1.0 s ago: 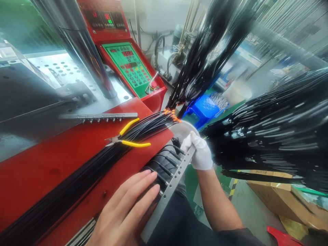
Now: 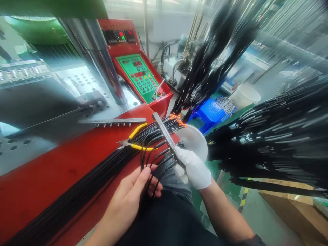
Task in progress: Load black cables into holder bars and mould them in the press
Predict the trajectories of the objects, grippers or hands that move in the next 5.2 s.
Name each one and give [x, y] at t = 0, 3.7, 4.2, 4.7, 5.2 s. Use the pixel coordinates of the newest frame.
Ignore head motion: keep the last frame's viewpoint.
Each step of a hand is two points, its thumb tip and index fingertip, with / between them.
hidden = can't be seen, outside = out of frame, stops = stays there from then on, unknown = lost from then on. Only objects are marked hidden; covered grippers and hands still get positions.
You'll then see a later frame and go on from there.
metal holder bar with pins: [167, 137] [113, 125] stops
yellow-handled cutters: [133, 141] [132, 143] [41, 50] hidden outside
bunch of orange-tipped black cables: hidden hidden hidden [48, 175] [61, 171]
right hand: [176, 148]/[175, 165] [127, 154]/[136, 150] unknown

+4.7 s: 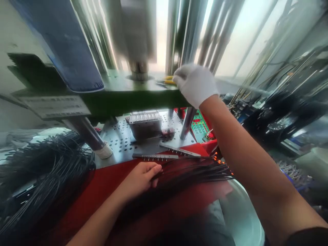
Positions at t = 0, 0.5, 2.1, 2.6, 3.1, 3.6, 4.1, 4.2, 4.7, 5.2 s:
metal holder bar with pins: [155, 156] [155, 156] [155, 156] [155, 156] [155, 156] [155, 156] [158, 160] [162, 163] [181, 159] [183, 159]
bunch of orange-tipped black cables: [165, 169] [172, 170] [209, 189] [182, 188] [168, 191] [151, 186] [152, 186] [155, 185] [174, 185] [180, 191]
left hand: [162, 166]/[158, 181] [164, 171]/[160, 188] [218, 214]/[217, 224] [179, 202]/[179, 216] [180, 197]/[181, 207] [156, 182]/[160, 189] [158, 182]/[161, 184] [161, 181]/[164, 183] [180, 183]/[179, 192] [186, 190]/[182, 202]
right hand: [176, 82]/[176, 84] [185, 167]/[175, 164] [212, 156]/[202, 162] [180, 189]/[168, 185] [166, 191]/[161, 170] [159, 166]/[162, 159] [162, 167]/[168, 163] [166, 172]/[171, 168] [190, 167]/[181, 162] [192, 166]/[182, 158]

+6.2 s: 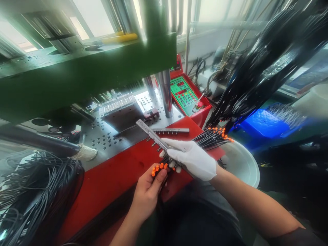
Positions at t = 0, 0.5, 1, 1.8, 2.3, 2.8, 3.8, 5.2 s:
metal holder bar with pins: [160, 142] [158, 144] [162, 142] [160, 143] [166, 144] [160, 146] [174, 153] [173, 153]
left hand: [164, 171]/[167, 176] [165, 176]/[170, 169] [168, 174]/[171, 176] [169, 173]/[173, 175] [159, 167]/[162, 168] [162, 172]/[166, 177] [160, 165]/[165, 165] [157, 165]/[164, 170]
right hand: [168, 152]/[161, 140] [167, 155]/[161, 143] [172, 153]/[164, 140] [169, 157]/[163, 142] [176, 156]/[168, 142] [171, 159]/[162, 143] [177, 170]/[166, 160] [171, 170]/[165, 162]

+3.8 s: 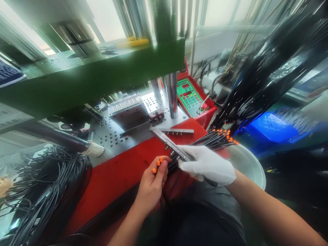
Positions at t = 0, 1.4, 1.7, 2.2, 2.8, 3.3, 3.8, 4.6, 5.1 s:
metal holder bar with pins: [179, 152] [178, 152] [177, 152] [176, 154] [180, 151] [178, 150] [176, 151] [177, 149] [182, 142]
bunch of orange-tipped black cables: [166, 172] [168, 174] [168, 174] [170, 176] [169, 179] [168, 176] [169, 175] [173, 171] [176, 169]
left hand: [166, 163]/[171, 163] [164, 162]/[170, 167] [165, 166]/[169, 167] [169, 169]/[171, 171] [145, 153]/[154, 158] [155, 157]/[164, 159] [162, 165]/[166, 166] [164, 161]/[166, 156] [162, 160]/[167, 155]
right hand: [183, 168]/[173, 158] [177, 168]/[171, 160] [177, 168]/[170, 157] [174, 171]/[166, 149] [179, 166]/[171, 151] [177, 165]/[169, 151] [177, 169]/[166, 155] [177, 163]/[168, 143] [179, 157]/[172, 137]

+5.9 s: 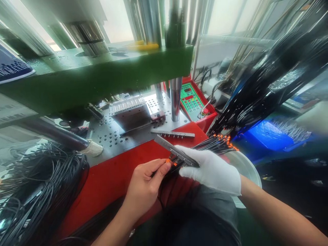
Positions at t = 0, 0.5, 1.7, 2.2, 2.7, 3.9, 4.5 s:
bunch of orange-tipped black cables: [173, 178] [173, 174] hidden hidden [141, 135] [146, 137] [144, 137]
left hand: [169, 166]/[168, 179] [153, 146]/[158, 149] unknown

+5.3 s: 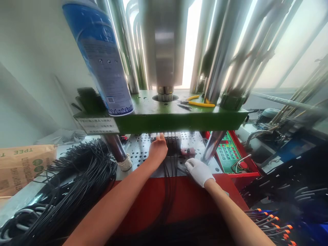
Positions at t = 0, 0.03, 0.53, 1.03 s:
left hand: [164, 143]/[163, 138] [163, 143]/[162, 138] [162, 144]/[159, 141] [159, 143]/[157, 141]

